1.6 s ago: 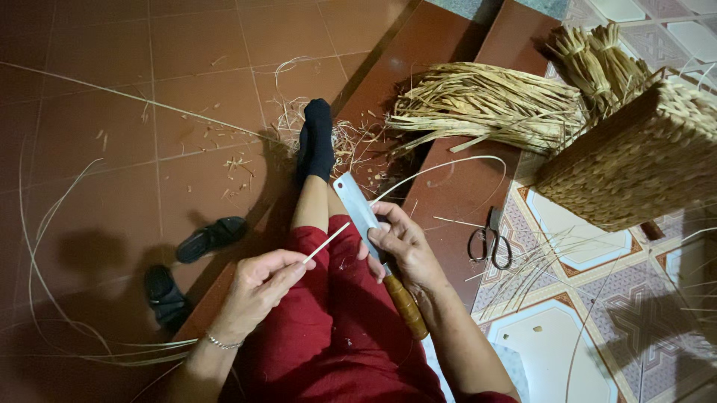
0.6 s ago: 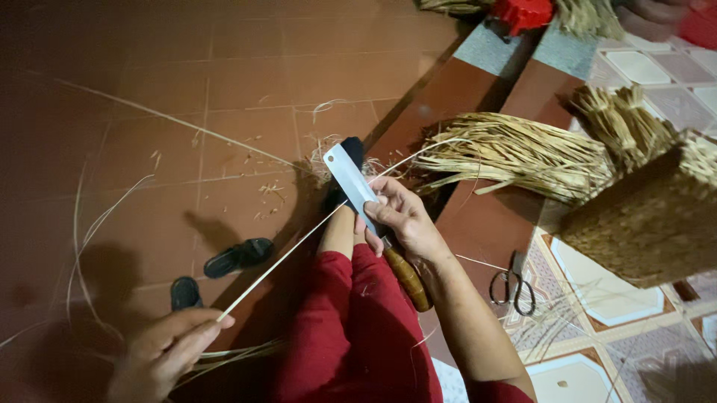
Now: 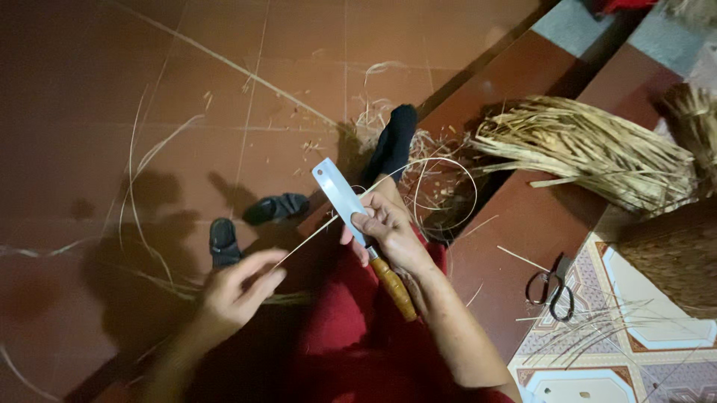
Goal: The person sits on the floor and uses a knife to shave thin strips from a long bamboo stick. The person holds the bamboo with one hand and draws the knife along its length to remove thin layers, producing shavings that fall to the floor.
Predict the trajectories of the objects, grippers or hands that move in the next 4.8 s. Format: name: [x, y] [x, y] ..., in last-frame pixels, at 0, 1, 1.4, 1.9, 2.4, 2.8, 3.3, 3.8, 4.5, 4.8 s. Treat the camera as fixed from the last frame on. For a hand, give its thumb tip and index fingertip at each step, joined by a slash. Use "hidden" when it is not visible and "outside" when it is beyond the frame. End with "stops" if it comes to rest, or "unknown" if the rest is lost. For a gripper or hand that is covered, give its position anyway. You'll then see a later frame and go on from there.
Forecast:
cleaver knife with wooden handle: [364, 236] [403, 299] [481, 204] [465, 278] [424, 315] [433, 301] [442, 289] [440, 293] [426, 309] [430, 302]
long thin bamboo strip: [334, 221] [352, 268] [398, 220] [418, 227] [448, 256] [459, 245] [462, 241] [463, 240] [457, 246] [455, 246]
left hand: [276, 277]/[280, 261] [314, 314]/[317, 314] [269, 309]/[275, 302] [363, 286]/[365, 284] [394, 298]/[392, 295] [393, 298]/[393, 296] [365, 307]/[364, 306] [361, 316]/[359, 315] [370, 305]/[372, 305] [362, 313]/[364, 313]
right hand: [357, 216]/[353, 211] [398, 281]/[383, 242] [484, 177]/[471, 159] [461, 254]/[447, 226] [417, 299]/[409, 286] [430, 286]/[423, 276] [436, 273]/[433, 263] [437, 276]/[431, 268] [421, 290]/[413, 278] [425, 285]/[420, 275]

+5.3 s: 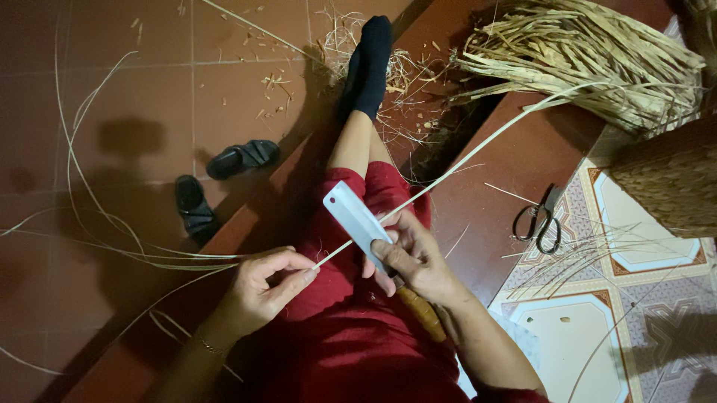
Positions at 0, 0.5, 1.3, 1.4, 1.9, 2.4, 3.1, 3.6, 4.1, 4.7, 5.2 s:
cleaver knife with wooden handle: [383, 260] [391, 254] [403, 233] [407, 229] [394, 228] [354, 257] [389, 235] [399, 224] [411, 215] [413, 217] [382, 247]
long thin bamboo strip: [412, 199] [414, 198] [367, 214] [363, 213] [323, 226] [352, 211] [330, 234] [327, 236] [320, 231] [326, 217] [391, 195]
left hand: [310, 274]/[310, 274] [299, 286]/[300, 286] [208, 327]/[216, 317] [191, 333]/[197, 324] [145, 331]/[148, 326] [320, 240]/[322, 236] [272, 275]/[279, 285] [234, 304]/[240, 312] [203, 307]/[209, 314] [220, 269]/[232, 252] [353, 217]/[357, 211]
right hand: [378, 244]/[375, 230] [386, 238]/[382, 226] [400, 207]/[399, 197] [401, 205]/[401, 194] [386, 200]/[388, 192] [345, 234]/[344, 226] [384, 209]/[385, 197] [397, 201]/[396, 187] [408, 192]/[408, 177] [410, 193]/[416, 179] [377, 223]/[376, 209]

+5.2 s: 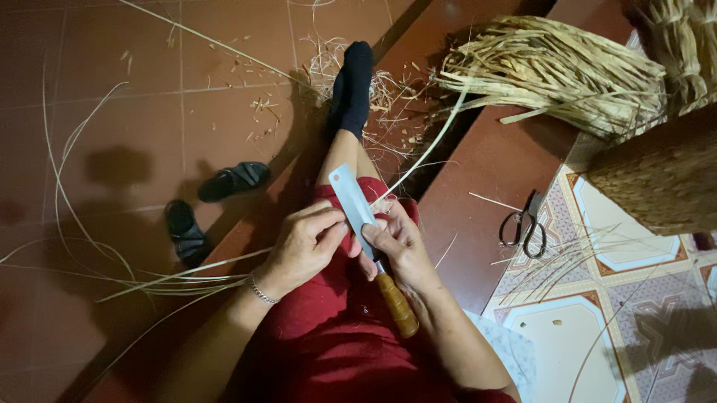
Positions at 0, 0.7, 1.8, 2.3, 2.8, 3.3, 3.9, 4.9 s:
cleaver knife with wooden handle: [373, 250] [396, 243] [462, 216] [445, 215] [366, 257] [376, 256] [417, 238] [516, 200]
long thin bamboo strip: [379, 199] [360, 227] [343, 227] [295, 193] [372, 217] [381, 217] [358, 233] [265, 201]
left hand: [344, 222]/[348, 216] [323, 248]/[331, 244] [239, 273]/[247, 266] [258, 235]/[267, 223] [333, 234]/[343, 223] [326, 245]/[340, 234] [288, 267]/[298, 252] [217, 271]/[222, 260]
right hand: [367, 227]/[366, 213] [392, 222]/[392, 210] [467, 188]/[467, 182] [447, 190]/[440, 173] [356, 236]/[352, 224] [373, 235]/[369, 224] [416, 219]/[413, 213] [522, 169]/[519, 176]

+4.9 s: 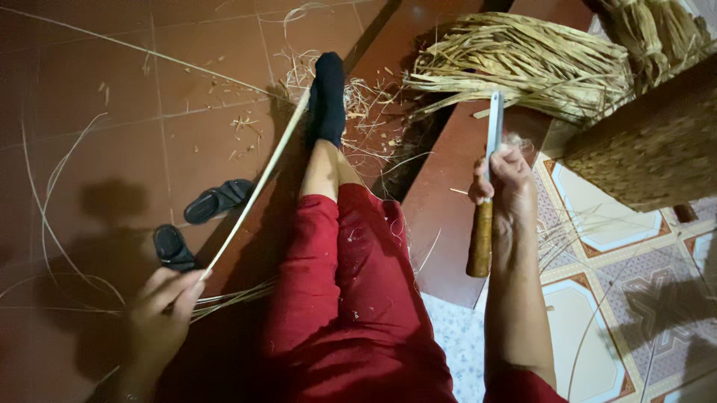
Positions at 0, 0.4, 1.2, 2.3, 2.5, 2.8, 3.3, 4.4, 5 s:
cleaver knife with wooden handle: [487, 184] [399, 234] [377, 235] [369, 247] [375, 240] [386, 231] [413, 215] [368, 238] [466, 156]
long thin bamboo strip: [247, 209] [312, 177] [382, 170] [378, 201] [380, 199] [348, 226] [336, 236] [377, 170] [373, 179]
left hand: [204, 282]/[208, 271] [280, 227]/[278, 221] [329, 222]/[335, 215] [317, 255]/[328, 260] [305, 267]/[317, 271] [281, 283]/[293, 286] [241, 309]/[250, 310] [316, 226]/[326, 224] [282, 263]/[289, 265]
right hand: [488, 154]/[487, 161] [396, 217]/[379, 193] [369, 212]/[364, 191] [362, 225]/[361, 217] [372, 220]/[370, 210] [382, 212]/[381, 203] [409, 198]/[409, 187] [358, 215]/[348, 199] [471, 125]/[461, 107]

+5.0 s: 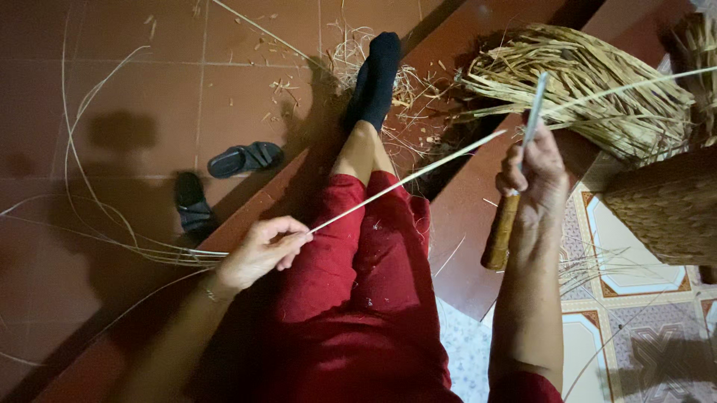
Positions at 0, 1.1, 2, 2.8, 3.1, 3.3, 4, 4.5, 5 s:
cleaver knife with wooden handle: [516, 174] [373, 261] [416, 233] [391, 252] [456, 209] [463, 206] [362, 281] [376, 268] [408, 245]
long thin bamboo strip: [414, 176] [395, 206] [382, 222] [396, 198] [385, 205] [384, 202] [380, 231] [385, 227] [379, 233]
left hand: [303, 239]/[309, 243] [331, 261]/[333, 261] [281, 291]/[288, 287] [331, 241]/[340, 242] [290, 255]/[296, 257] [297, 250]/[301, 248] [331, 264]/[338, 263] [326, 269]/[332, 277] [307, 279]/[315, 288]
right hand: [532, 143]/[524, 121] [368, 238]/[364, 232] [412, 213]/[410, 210] [386, 229]/[376, 218] [462, 184]/[455, 173] [474, 180]/[467, 166] [353, 267]/[341, 248] [371, 250]/[367, 241] [407, 227]/[406, 222]

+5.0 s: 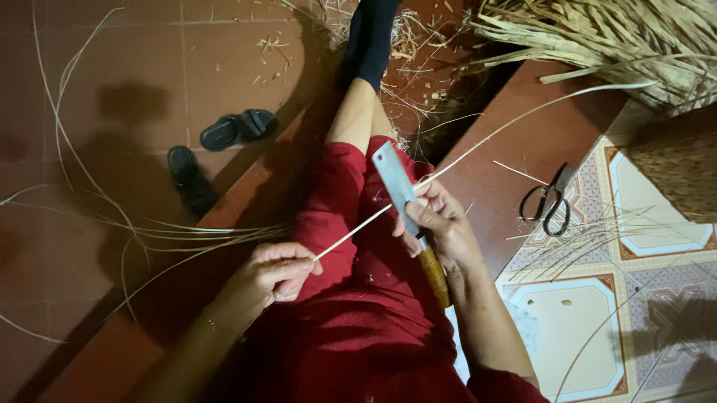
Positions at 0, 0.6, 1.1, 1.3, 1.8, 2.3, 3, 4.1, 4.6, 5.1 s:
cleaver knife with wooden handle: [413, 224] [447, 214] [387, 261] [387, 258] [416, 253] [476, 274] [486, 96] [380, 228] [349, 257] [370, 227]
long thin bamboo strip: [381, 212] [385, 180] [381, 201] [384, 204] [368, 223] [383, 252] [373, 194] [389, 168] [383, 175] [385, 173]
left hand: [306, 263]/[315, 272] [299, 245]/[303, 239] [315, 242]/[325, 218] [322, 240]/[328, 218] [318, 258]/[325, 262] [293, 267]/[299, 255] [302, 256]/[306, 257] [314, 244]/[320, 242] [316, 254]/[325, 254] [293, 270]/[303, 276]
right hand: [412, 204]/[410, 198] [451, 186]/[439, 157] [379, 232]/[367, 213] [378, 227]/[367, 209] [415, 235]/[401, 208] [483, 239]/[474, 227] [490, 52]/[482, 32] [377, 215]/[363, 193] [345, 244]/[335, 229] [364, 215]/[357, 203]

